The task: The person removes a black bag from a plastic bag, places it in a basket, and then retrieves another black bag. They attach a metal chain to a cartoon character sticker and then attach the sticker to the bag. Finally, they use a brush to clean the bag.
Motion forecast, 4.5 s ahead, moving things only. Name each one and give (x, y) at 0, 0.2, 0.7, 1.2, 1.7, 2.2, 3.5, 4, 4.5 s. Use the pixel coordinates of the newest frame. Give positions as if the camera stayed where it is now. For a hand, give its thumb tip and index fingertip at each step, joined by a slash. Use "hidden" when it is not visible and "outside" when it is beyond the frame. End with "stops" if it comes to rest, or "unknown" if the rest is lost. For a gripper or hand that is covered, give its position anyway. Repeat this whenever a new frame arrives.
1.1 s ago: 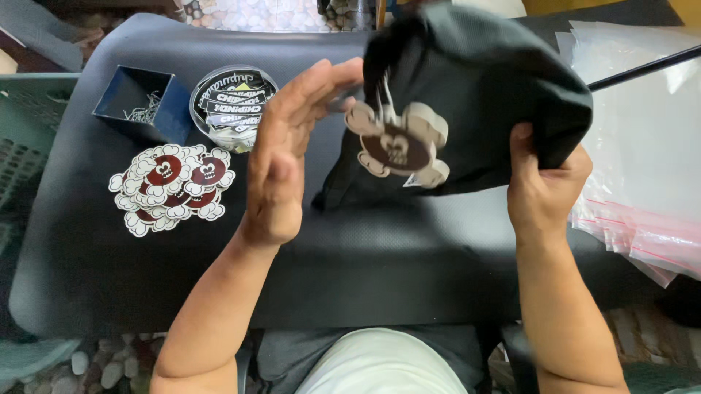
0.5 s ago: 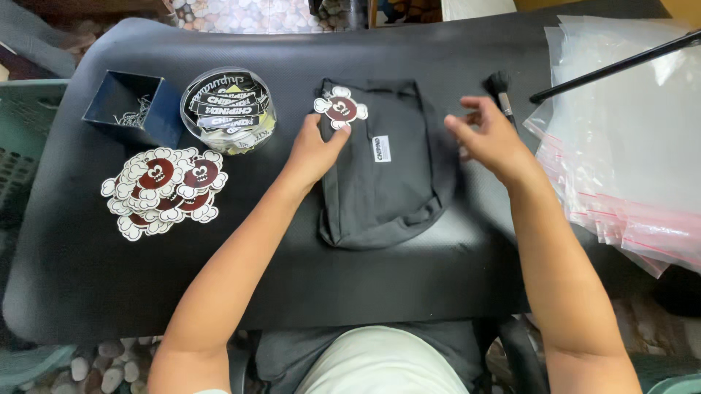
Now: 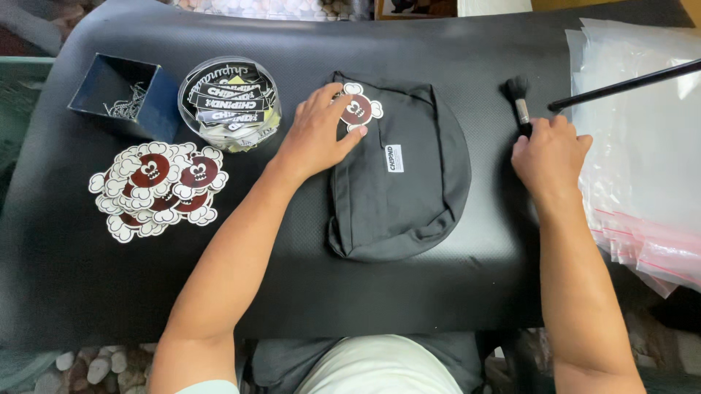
black makeup brush: (525, 120) (526, 95) (426, 51) (409, 100) (437, 98) (449, 97) (437, 156) (472, 100) (434, 110)
left hand: (360, 130)/(348, 95) (361, 134)/(352, 97) (358, 124)/(341, 82) (354, 126)/(342, 87) (332, 117)/(342, 89) (345, 121)/(343, 90) stops
right hand: (526, 139)/(535, 125) (524, 115)/(526, 103) (458, 66)/(458, 65) (455, 81)/(445, 77) (467, 82)/(454, 93) (473, 80)/(463, 97) (457, 105)/(446, 138) (496, 67)/(473, 93) (464, 83)/(450, 88)

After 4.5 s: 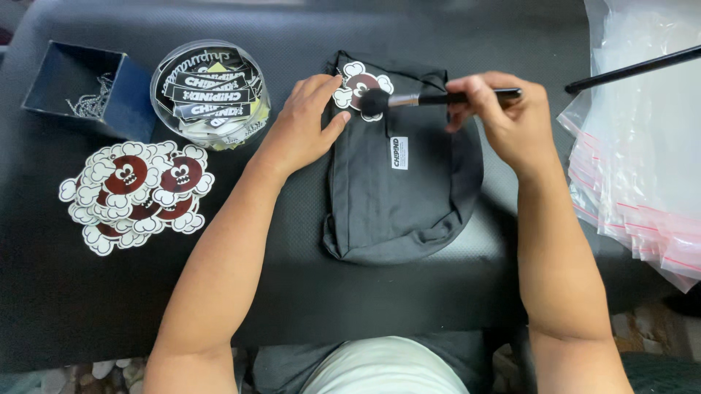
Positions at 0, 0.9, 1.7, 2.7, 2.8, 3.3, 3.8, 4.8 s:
black makeup brush: (441, 98) (547, 96) (532, 110) stops
clear plastic zip bag: (655, 126) (655, 126) (655, 126) (655, 126) (655, 126) outside outside outside
left hand: (345, 114)/(340, 78) (345, 114)/(341, 79) (353, 111)/(338, 83) (358, 119)/(343, 99) (358, 121)/(342, 100) (364, 129)/(342, 105) (377, 125)/(364, 85) (654, 207)/(660, 185)
right hand: (478, 69)/(462, 74) (546, 122)/(544, 106) (470, 156)/(479, 141) (652, 251)/outside (644, 266)/outside outside outside (700, 267)/(684, 264)

